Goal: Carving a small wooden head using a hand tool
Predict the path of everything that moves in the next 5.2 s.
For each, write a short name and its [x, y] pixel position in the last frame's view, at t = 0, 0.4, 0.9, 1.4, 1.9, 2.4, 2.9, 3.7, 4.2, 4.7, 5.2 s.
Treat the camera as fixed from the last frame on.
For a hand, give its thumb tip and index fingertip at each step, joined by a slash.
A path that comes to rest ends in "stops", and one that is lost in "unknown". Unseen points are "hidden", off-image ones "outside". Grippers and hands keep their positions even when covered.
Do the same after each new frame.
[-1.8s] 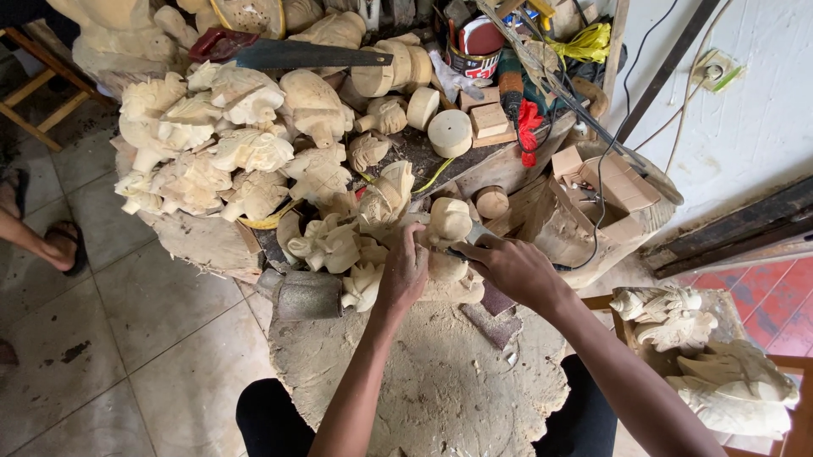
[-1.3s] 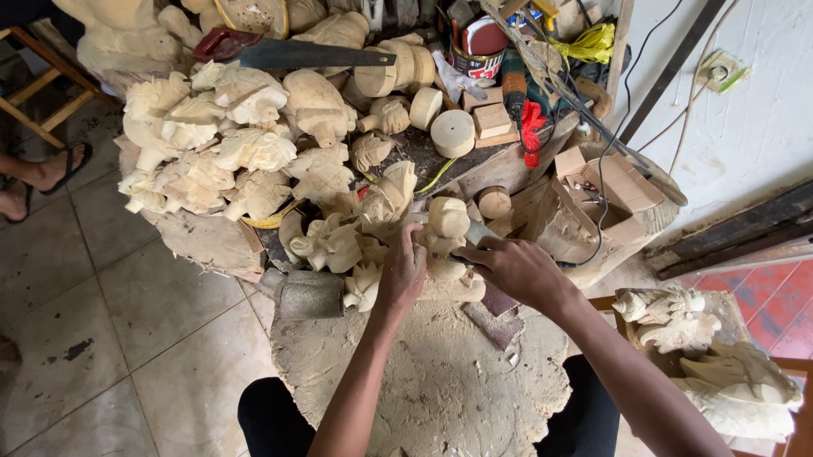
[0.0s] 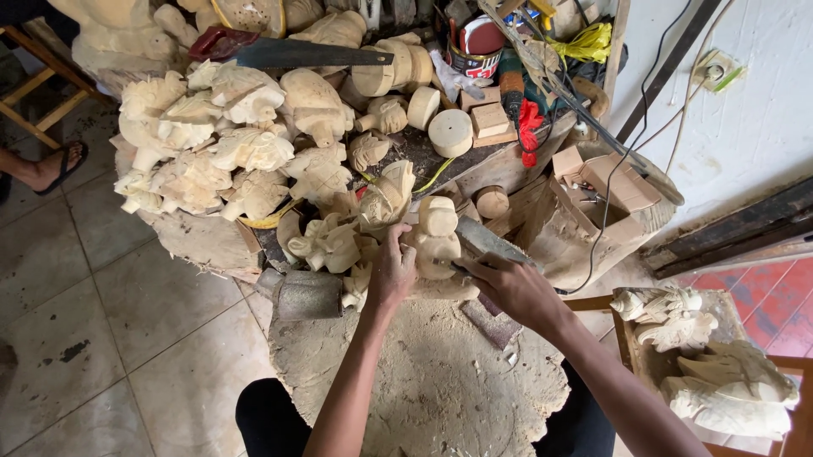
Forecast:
black corded rotary carving tool: [479, 275] [478, 272] [477, 269] [475, 270] [471, 270] [486, 257] [483, 256] [472, 249] [465, 253] stops
left hand: [405, 250]/[409, 231] [404, 252]/[409, 232] [403, 249]/[406, 230] [402, 248]/[405, 229] [405, 249]/[408, 230] [404, 253]/[407, 234] [397, 252]/[399, 232] [405, 254]/[408, 232] [433, 268]/[414, 228] [450, 273]/[410, 223] [451, 276]/[410, 222]
right hand: [474, 283]/[463, 271] [475, 279]/[472, 274] [480, 279]/[475, 272] [478, 281]/[474, 276] [469, 279]/[461, 273] [487, 268]/[474, 251] [488, 267]/[478, 252] [462, 250]/[454, 244] [460, 260]/[451, 248] [465, 259]/[458, 252] [464, 264]/[456, 252]

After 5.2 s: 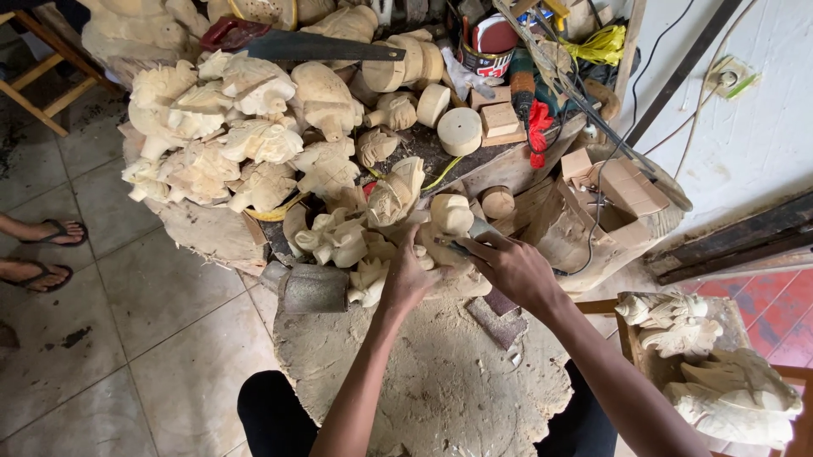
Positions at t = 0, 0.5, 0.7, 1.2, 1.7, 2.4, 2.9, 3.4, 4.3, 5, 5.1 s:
rough pale wooden figure with rounded head: [448, 245] [448, 247] [446, 246] [446, 246] [444, 247] [451, 247] [448, 247] [449, 247] [447, 263] [452, 244] [455, 244]
black corded rotary carving tool: [478, 254] [468, 246] [462, 242] [468, 245] [475, 251] [489, 265] [498, 254] [500, 259] [504, 260] [502, 247] [498, 250]
left hand: [460, 272]/[419, 217] [455, 274]/[423, 222] [451, 269]/[420, 215] [451, 270]/[420, 220] [441, 274]/[417, 217] [447, 275]/[424, 220] [435, 271]/[422, 249] [436, 270]/[421, 250] [435, 269]/[418, 245] [465, 257]/[437, 222] [477, 259]/[445, 225]
right hand: [473, 261]/[465, 249] [466, 254]/[456, 246] [461, 253]/[449, 247] [463, 253]/[452, 249] [471, 260]/[462, 252] [481, 273]/[474, 259] [497, 259]/[490, 247] [498, 266]/[492, 251] [500, 267]/[496, 251] [497, 259]/[492, 226] [491, 258]/[484, 230]

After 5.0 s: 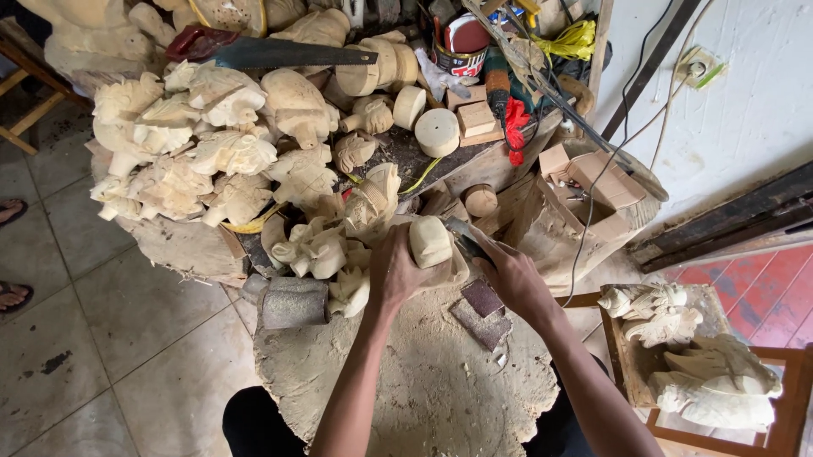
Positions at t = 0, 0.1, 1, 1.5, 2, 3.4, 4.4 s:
rough pale wooden figure with rounded head: [431, 250] [435, 250] [432, 249] [432, 250] [433, 252] [443, 257] [445, 258]
black corded rotary carving tool: [480, 251] [477, 254] [480, 262] [484, 263] [488, 259] [497, 255] [502, 262]
left hand: [445, 262]/[415, 229] [457, 263]/[423, 231] [445, 273]/[413, 239] [433, 276]/[414, 230] [430, 275]/[417, 227] [448, 265]/[443, 222] [456, 262]/[443, 226]
right hand: [476, 264]/[469, 231] [470, 263]/[461, 235] [473, 268]/[465, 244] [477, 269]/[469, 248] [484, 268]/[476, 252] [491, 264]/[488, 256] [496, 273]/[490, 264]

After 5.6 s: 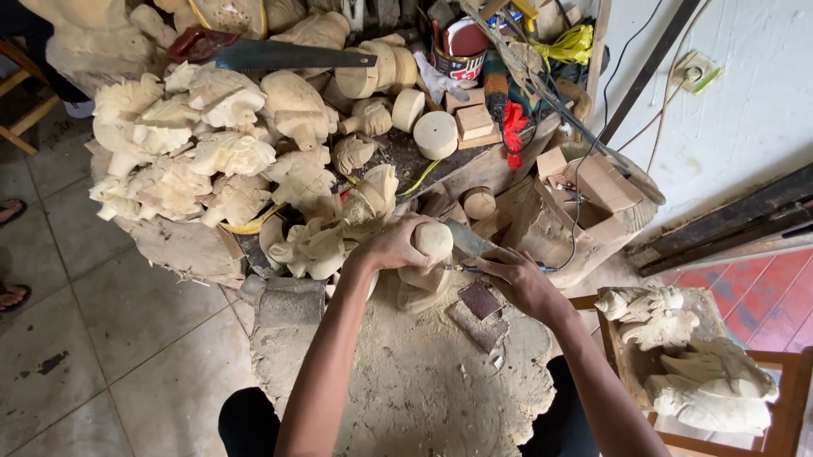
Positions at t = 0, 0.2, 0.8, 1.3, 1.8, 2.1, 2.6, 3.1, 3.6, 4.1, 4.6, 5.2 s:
rough pale wooden figure with rounded head: [428, 261] [430, 263] [433, 259] [431, 263] [424, 257] [432, 255] [445, 256] [443, 257] [431, 253] [429, 253] [433, 254] [422, 264]
black corded rotary carving tool: [486, 268] [488, 265] [485, 275] [487, 262] [480, 267] [478, 280] [487, 280] [491, 281] [487, 269] [484, 269] [482, 273] [474, 282]
left hand: [432, 267]/[437, 226] [450, 264]/[436, 229] [445, 260]/[436, 225] [438, 259]/[440, 224] [432, 241]/[428, 211] [447, 235]/[439, 207] [466, 241]/[445, 218] [459, 253]/[451, 217] [441, 226]/[408, 208] [435, 221]/[410, 207] [442, 225]/[426, 202] [433, 221]/[411, 205]
right hand: [478, 278]/[473, 269] [478, 276]/[471, 263] [471, 285]/[465, 274] [485, 269]/[479, 258] [479, 277]/[470, 256] [471, 287]/[461, 271] [484, 287]/[476, 275] [488, 288]/[480, 276] [482, 274]/[475, 258] [482, 276]/[476, 256] [482, 282]/[473, 265] [469, 292]/[459, 271]

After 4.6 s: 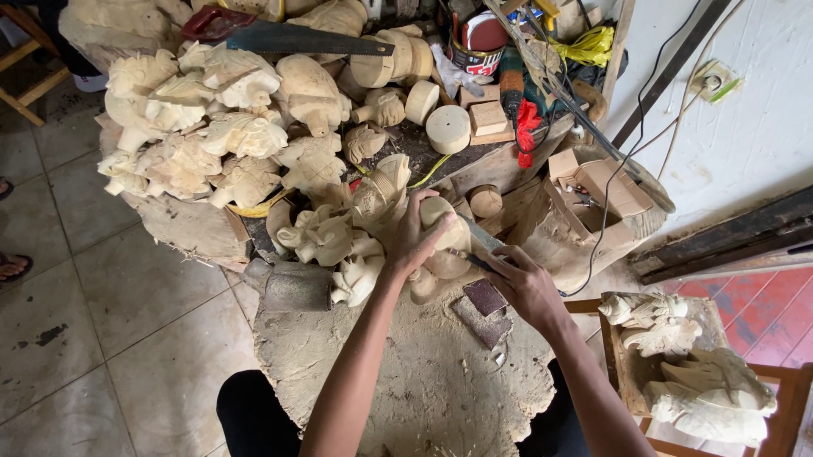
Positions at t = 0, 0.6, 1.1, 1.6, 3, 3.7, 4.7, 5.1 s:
left hand: [454, 218]/[438, 194] [445, 213]/[423, 195] [450, 217]/[442, 212] [449, 297]/[424, 199] [420, 254]/[414, 241] [413, 253]/[408, 235] [415, 245]/[410, 223] [413, 242]/[415, 225]
right hand: [490, 277]/[481, 260] [476, 287]/[468, 265] [477, 280]/[469, 260] [478, 278]/[470, 257] [483, 276]/[477, 257] [483, 271]/[472, 255] [475, 280]/[465, 266] [473, 278]/[463, 259]

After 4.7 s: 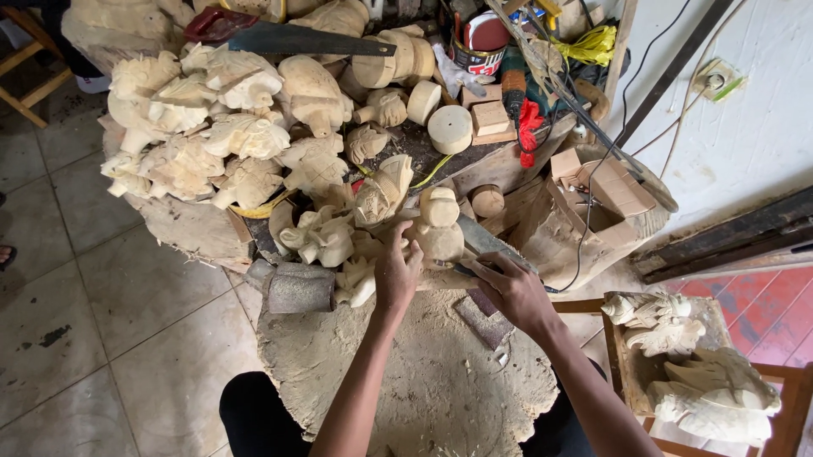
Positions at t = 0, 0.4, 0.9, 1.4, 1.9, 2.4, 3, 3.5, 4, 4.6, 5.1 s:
black corded rotary carving tool: [479, 274] [478, 269] [477, 254] [468, 249] [469, 248] [473, 252] [472, 264] [475, 272] [479, 272] [486, 271] [489, 266]
right hand: [477, 280]/[468, 266] [475, 278]/[466, 259] [475, 262]/[466, 250] [467, 256]/[457, 246] [468, 252]/[459, 245] [472, 258]/[462, 250] [468, 269]/[459, 262] [474, 281]/[465, 269] [477, 280]/[466, 267] [484, 277]/[472, 264] [483, 274]/[476, 262]

